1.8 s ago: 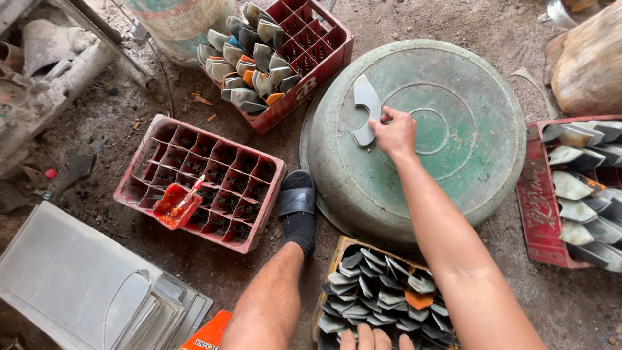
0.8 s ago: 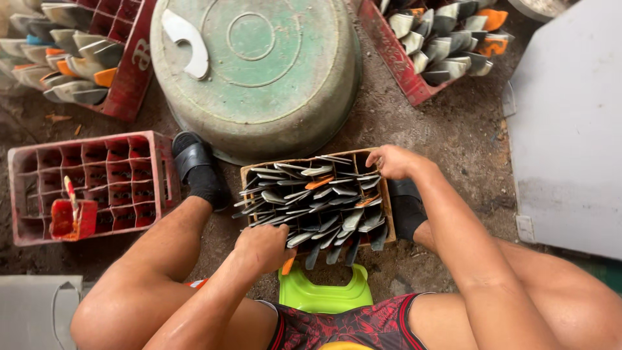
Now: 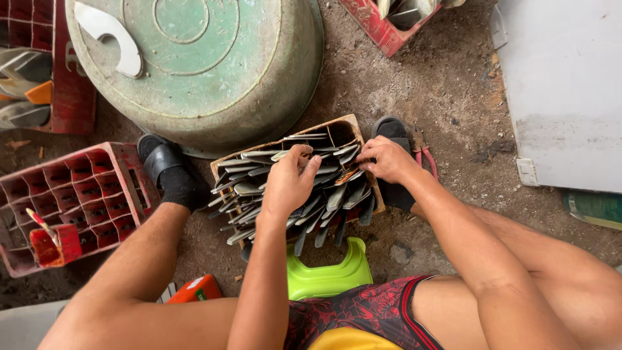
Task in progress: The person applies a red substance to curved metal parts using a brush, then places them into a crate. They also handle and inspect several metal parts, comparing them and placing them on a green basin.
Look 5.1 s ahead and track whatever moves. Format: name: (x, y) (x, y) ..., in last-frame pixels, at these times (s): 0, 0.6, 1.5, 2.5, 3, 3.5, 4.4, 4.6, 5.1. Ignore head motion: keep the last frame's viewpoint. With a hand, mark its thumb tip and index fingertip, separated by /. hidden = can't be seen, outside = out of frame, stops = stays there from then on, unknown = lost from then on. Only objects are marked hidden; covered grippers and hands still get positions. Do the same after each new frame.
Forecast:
orange curved plate: (348, 176) (348, 176) (343, 175) (342, 175) (335, 156) (276, 161) (273, 154) (265, 156) (267, 166)
off-white and grey curved plate: hidden hidden hidden hidden hidden hidden (335, 163) (334, 170) (349, 170)
left hand: (319, 159)/(308, 152) (305, 160)/(298, 159) (334, 187)/(333, 188) (331, 184)/(323, 181) (329, 181)/(309, 171) (305, 158)/(306, 173) (297, 172)/(287, 168) (292, 174)/(284, 170) (301, 182)/(293, 175)
right hand: (364, 168)/(356, 160) (361, 166)/(353, 162) (358, 169)/(352, 166) (355, 172)/(345, 164) (356, 154)/(345, 148) (342, 157)/(341, 148) (341, 175)/(346, 161) (344, 178)/(344, 172) (355, 183)/(353, 173)

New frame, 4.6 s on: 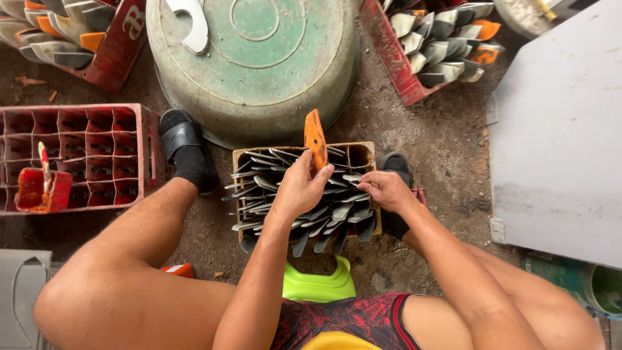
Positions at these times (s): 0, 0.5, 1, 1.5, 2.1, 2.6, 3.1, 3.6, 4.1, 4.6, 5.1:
orange curved plate: (316, 143) (331, 139) (233, 153) (193, 187) (215, 197) (151, 173) (294, 120) (333, 98) (341, 105) (336, 116) (343, 112)
off-white and grey curved plate: (352, 179) (361, 184) (356, 173) (381, 167) (372, 171) (380, 140) (367, 99) (353, 94) (352, 97) (345, 111) (347, 112)
left hand: (332, 166)/(321, 163) (350, 169)/(340, 163) (274, 209)/(250, 191) (205, 170)/(216, 178) (214, 187)/(226, 194) (180, 177)/(174, 180) (312, 179)/(287, 143) (335, 141)/(320, 107) (344, 149)/(333, 111) (345, 158)/(335, 122) (340, 151)/(341, 125)
right hand: (360, 188)/(360, 183) (365, 196)/(363, 187) (359, 174)/(360, 175) (391, 142)/(382, 151) (379, 146)/(365, 149) (403, 115)/(386, 115) (405, 49)/(365, 49) (364, 82)/(346, 48) (363, 84)/(344, 61) (351, 104)/(341, 69) (354, 85)/(351, 58)

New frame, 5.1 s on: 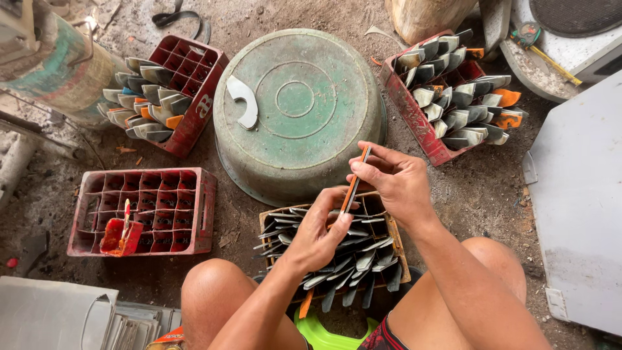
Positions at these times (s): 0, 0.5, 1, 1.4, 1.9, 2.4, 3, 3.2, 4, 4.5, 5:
orange curved plate: (354, 185) (336, 176) (354, 208) (348, 213) (344, 215) (345, 218) (355, 222) (352, 221) (342, 223) (374, 211) (353, 226)
off-white and grey curved plate: (357, 185) (341, 183) (348, 206) (344, 212) (340, 214) (347, 218) (351, 222) (349, 221) (339, 223) (366, 206) (348, 224)
left hand: (349, 217)/(352, 195) (351, 203)/(336, 190) (353, 213)/(366, 209) (351, 215)/(361, 213) (345, 211)/(359, 215) (352, 218)/(362, 217) (358, 236)/(357, 215) (350, 225)/(341, 224) (349, 233)/(359, 226) (290, 204)/(366, 206) (350, 240)/(383, 230)
right hand: (360, 165)/(359, 144) (351, 170)/(360, 149) (357, 203)/(351, 147) (345, 206)/(340, 151) (341, 211)/(338, 156) (349, 185)/(342, 175) (348, 218)/(342, 158) (343, 213)/(339, 160) (334, 222)/(331, 158) (378, 187)/(366, 157) (345, 205)/(345, 178)

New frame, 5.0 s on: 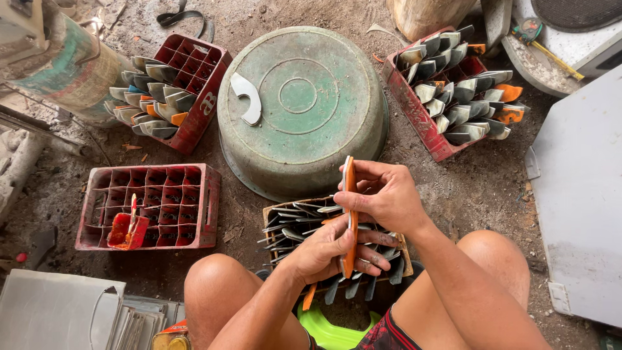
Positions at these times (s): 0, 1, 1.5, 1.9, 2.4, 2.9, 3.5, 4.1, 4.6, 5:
orange curved plate: (351, 216) (346, 219) (351, 226) (361, 228) (311, 202) (323, 206) (324, 204) (334, 210) stops
off-white and grey curved plate: (346, 214) (343, 219) (348, 226) (358, 227) (308, 202) (316, 206) (316, 202) (330, 206) stops
grey curved plate: hidden hidden hidden hidden (377, 224) (370, 198) (412, 149) (341, 193) (339, 208) (338, 210)
left hand: (347, 229)/(380, 220) (365, 225)/(367, 229) (333, 207)/(353, 241) (345, 212)/(370, 220) (319, 198)/(316, 184) (323, 201)/(337, 195) (322, 201)/(341, 186) (332, 207)/(332, 188) (331, 207)/(332, 187) (338, 208)/(343, 196)
right hand: (343, 196)/(342, 171) (338, 175)/(338, 179) (356, 143)/(349, 182) (372, 151)/(370, 185) (379, 225)/(374, 219) (376, 201)/(375, 194) (401, 139)/(412, 133) (338, 195)/(333, 171) (337, 195)/(332, 172) (335, 185)/(335, 167)

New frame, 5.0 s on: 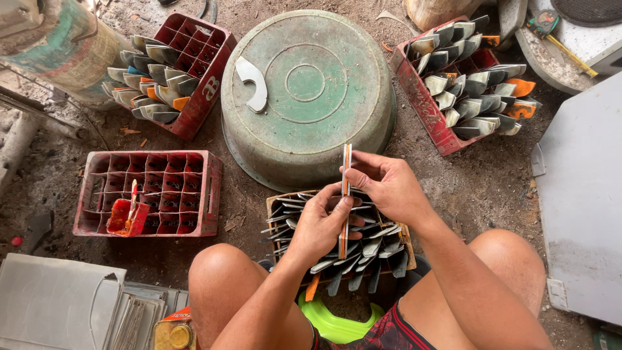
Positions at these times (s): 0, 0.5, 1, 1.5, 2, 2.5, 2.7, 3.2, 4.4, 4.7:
orange curved plate: (346, 200) (354, 210) (358, 209) (355, 207) (357, 207) (361, 206) (361, 206) (388, 210) (347, 184) (346, 184)
off-white and grey curved plate: (343, 200) (351, 210) (355, 209) (352, 207) (354, 207) (357, 206) (357, 206) (380, 208) (339, 181) (339, 182)
grey curved plate: (349, 200) (357, 210) (362, 209) (359, 207) (361, 207) (365, 206) (365, 206) (392, 210) (352, 182) (350, 183)
left hand: (350, 197)/(354, 185) (356, 203)/(362, 194) (365, 217)/(368, 203) (361, 215)/(368, 201) (366, 217)/(370, 203) (366, 215)/(370, 200) (367, 216)/(369, 198) (361, 217)/(392, 231) (320, 181)/(348, 206) (319, 183)/(347, 212)
right hand: (348, 174)/(347, 155) (354, 206)/(347, 150) (353, 205)/(347, 141) (357, 205)/(347, 131) (361, 206)/(346, 129) (360, 166)/(338, 151) (365, 162)/(342, 153) (411, 125)/(393, 167) (375, 162)/(374, 160) (447, 120)/(445, 123)

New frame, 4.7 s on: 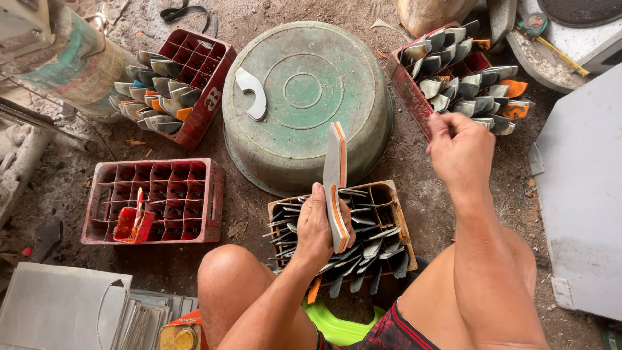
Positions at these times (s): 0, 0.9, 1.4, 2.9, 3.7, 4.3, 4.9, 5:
orange curved plate: (339, 187) (367, 197) (362, 203) (429, 201) (312, 123) (283, 79) (274, 82) (274, 82)
off-white and grey curved plate: (332, 185) (365, 191) (360, 198) (419, 195) (316, 122) (283, 77) (274, 80) (274, 80)
grey curved plate: (343, 186) (369, 198) (365, 203) (433, 203) (311, 123) (283, 80) (274, 84) (274, 84)
left hand: (313, 186)/(341, 214) (338, 186)/(360, 200) (327, 190)/(362, 222) (321, 185)/(322, 185) (263, 224)/(254, 234) (310, 253)/(292, 256) (259, 203)/(239, 209) (255, 202)/(246, 199)
right hand: (433, 123)/(433, 126) (418, 134)/(372, 163) (411, 127)/(378, 168) (481, 95)/(447, 163) (295, 65)/(308, 90) (283, 84)/(292, 72) (306, 95)/(309, 96) (332, 114)/(336, 119)

